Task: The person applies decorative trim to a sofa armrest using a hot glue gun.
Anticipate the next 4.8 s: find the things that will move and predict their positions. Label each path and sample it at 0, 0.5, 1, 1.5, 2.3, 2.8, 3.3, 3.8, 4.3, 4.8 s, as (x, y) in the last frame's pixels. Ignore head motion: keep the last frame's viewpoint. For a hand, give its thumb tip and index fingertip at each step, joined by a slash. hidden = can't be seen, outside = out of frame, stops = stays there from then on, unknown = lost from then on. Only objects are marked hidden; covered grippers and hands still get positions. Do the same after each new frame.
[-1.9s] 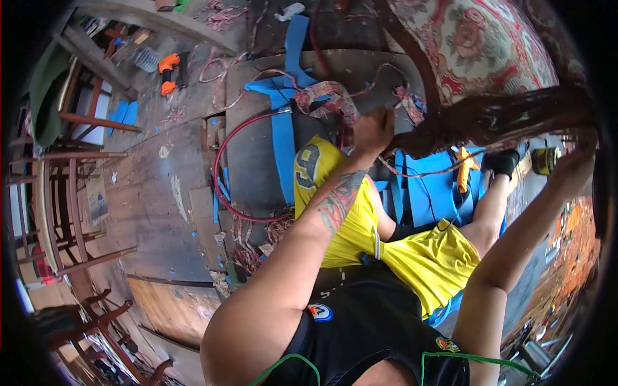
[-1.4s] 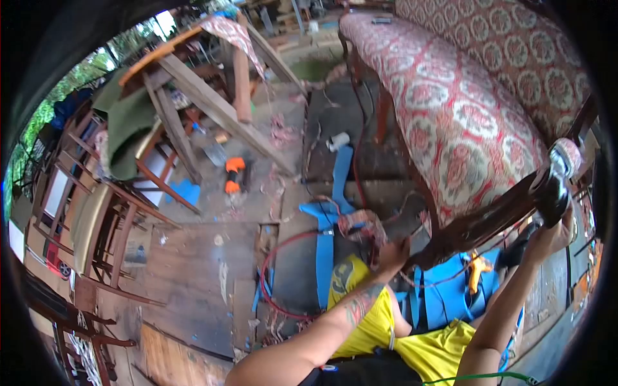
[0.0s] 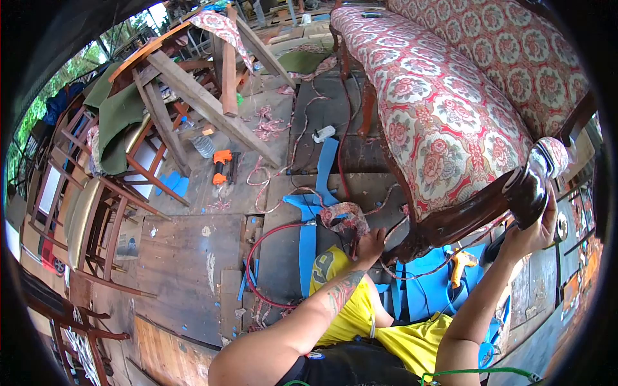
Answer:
red floral piping trim cord: (448, 261) (447, 264) (462, 260) (461, 266) (489, 226) (468, 256) (468, 256) (468, 256) hidden hidden
left hand: (384, 229)/(381, 235) (384, 230)/(380, 236) (384, 230)/(379, 234) (379, 230)/(376, 233) (369, 229)/(368, 229) (365, 338)/(370, 328) unknown
right hand: (544, 192)/(545, 184) (546, 188)/(545, 180) (542, 188)/(545, 183) (542, 193)/(548, 188) (561, 211)/(559, 208) unknown

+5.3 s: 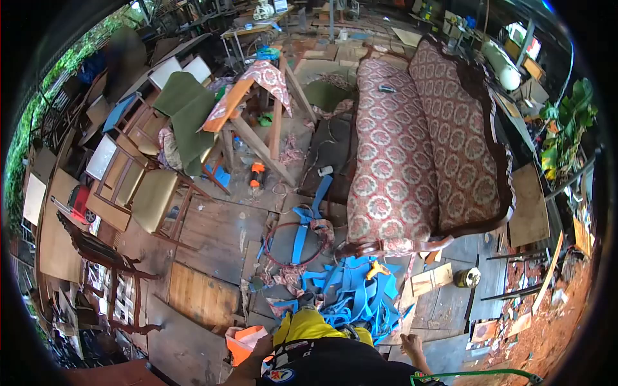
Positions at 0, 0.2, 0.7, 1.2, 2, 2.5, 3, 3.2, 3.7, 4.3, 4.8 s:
left hand: (278, 342)/(274, 341) (264, 330)/(264, 330) (248, 314)/(249, 312) (253, 317)/(251, 317) (236, 305)/(235, 308) (133, 223)/(136, 221) (96, 151)/(107, 149) (151, 121)/(156, 120) (214, 154)/(215, 162) (224, 121)/(225, 126) (224, 109)/(209, 95)
right hand: (400, 336)/(403, 344) (385, 327)/(387, 334) (366, 308)/(369, 313) (365, 317)/(367, 325) (354, 296)/(360, 305) (297, 169)/(302, 160) (226, 86)/(230, 82) (234, 86)/(239, 84) (260, 143)/(261, 151) (323, 202)/(326, 210) (296, 204)/(296, 212)

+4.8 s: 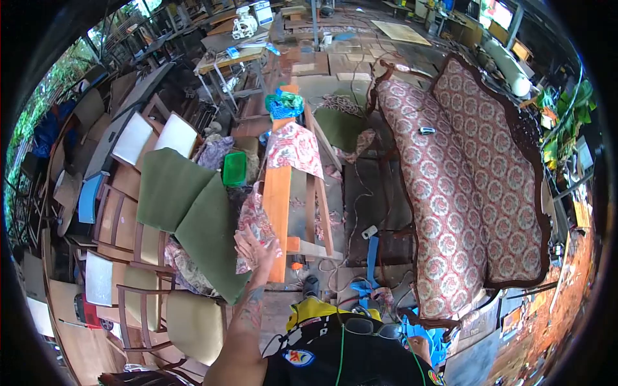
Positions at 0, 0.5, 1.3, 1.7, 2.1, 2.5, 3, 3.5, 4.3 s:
scissors with grey-black handles: hidden hidden hidden hidden hidden (258, 39) (258, 39) (271, 30) hidden
left hand: (276, 242)/(243, 225) (281, 236)/(254, 222) (279, 234)/(257, 220) (283, 214)/(262, 206) (298, 97)/(283, 90) (299, 94)/(287, 86) (297, 94)/(285, 88) (297, 93)/(284, 87) (276, 83)/(266, 78)
right hand: (410, 338)/(408, 342) (388, 350)/(386, 356) (389, 294)/(389, 292) (387, 183)/(391, 185) (335, 100)/(339, 95) (277, 45)/(278, 41) (256, 40)/(259, 41) (269, 36)/(272, 36) (382, 153)/(385, 160)

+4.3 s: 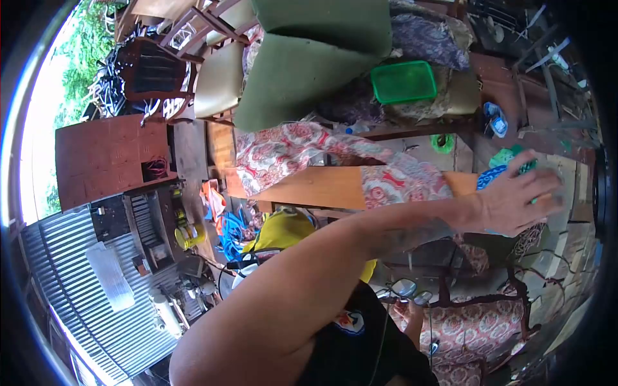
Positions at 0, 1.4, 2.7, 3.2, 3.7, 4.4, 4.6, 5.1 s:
scissors with grey-black handles: hidden (265, 358) (173, 296) (169, 257) (188, 295) (206, 313) (209, 312) (270, 304)
left hand: (540, 223)/(557, 205) (302, 212)/(308, 193) (272, 260)/(277, 257) (241, 300)/(249, 300) (231, 270)/(231, 263) (208, 298)/(213, 292) (209, 299)/(209, 295) (247, 279)/(243, 273)
right hand: (419, 299)/(411, 300) (256, 349)/(265, 350) (170, 289)/(174, 285) (168, 251)/(164, 246) (188, 293)/(185, 286) (205, 311)/(202, 306) (210, 309)/(208, 304) (267, 299)/(268, 298)

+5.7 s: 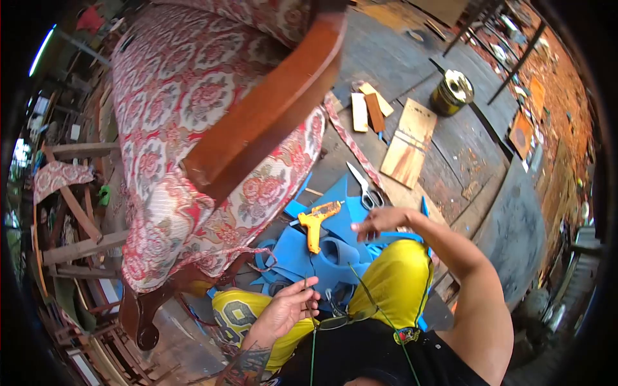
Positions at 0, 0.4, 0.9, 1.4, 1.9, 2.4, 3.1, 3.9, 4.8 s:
red floral piping trim cord: (232, 252) (232, 252) (232, 252) (232, 252) (232, 252) (232, 252) (186, 245) (179, 237) (187, 230)
left hand: (303, 282)/(315, 280) (307, 258)/(309, 228) (236, 314)/(203, 299) unknown
right hand: (352, 228)/(361, 241) (411, 219)/(364, 240) (336, 289)/(330, 248) outside outside (238, 270)/(229, 248) (210, 263)/(196, 262) (217, 252)/(193, 259) (218, 251)/(199, 255)

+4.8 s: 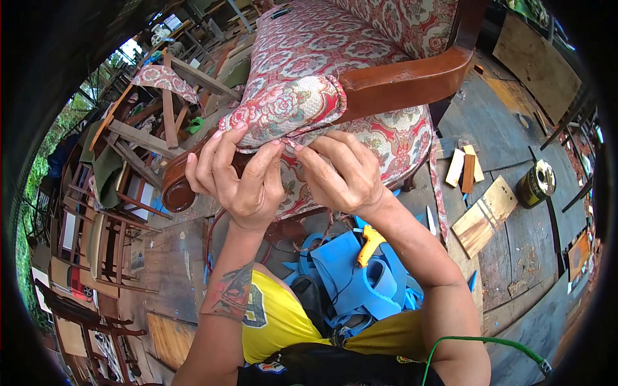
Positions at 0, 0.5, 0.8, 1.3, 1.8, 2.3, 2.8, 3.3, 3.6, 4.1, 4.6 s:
scissors with grey-black handles: (432, 221) (432, 221) (432, 221) (432, 221) (432, 221) (432, 221) (432, 221) (442, 222) (470, 75) (337, 213) (301, 203)
red floral piping trim cord: (291, 144) (290, 141) (290, 138) (291, 137) (293, 141) (312, 166) (315, 188) (310, 169) (309, 169) (307, 170) (310, 179)
left hand: (278, 147)/(278, 145) (278, 145)/(278, 146) (279, 145)/(277, 146) (278, 142)/(275, 145) (280, 146)/(278, 144) (282, 142)/(277, 146) (269, 139)/(256, 135) (284, 151)/(275, 151) (287, 154)/(279, 154) (282, 156)/(282, 154) (278, 160)/(281, 157)
right hand: (313, 164)/(304, 144) (306, 152)/(304, 137) (303, 145)/(307, 133) (302, 144)/(308, 133) (304, 153)/(307, 140) (335, 150)/(344, 137) (451, 243)/(450, 245) (442, 240)/(440, 235) (500, 231)/(467, 230) (334, 211)/(306, 276) (293, 181)/(282, 246)

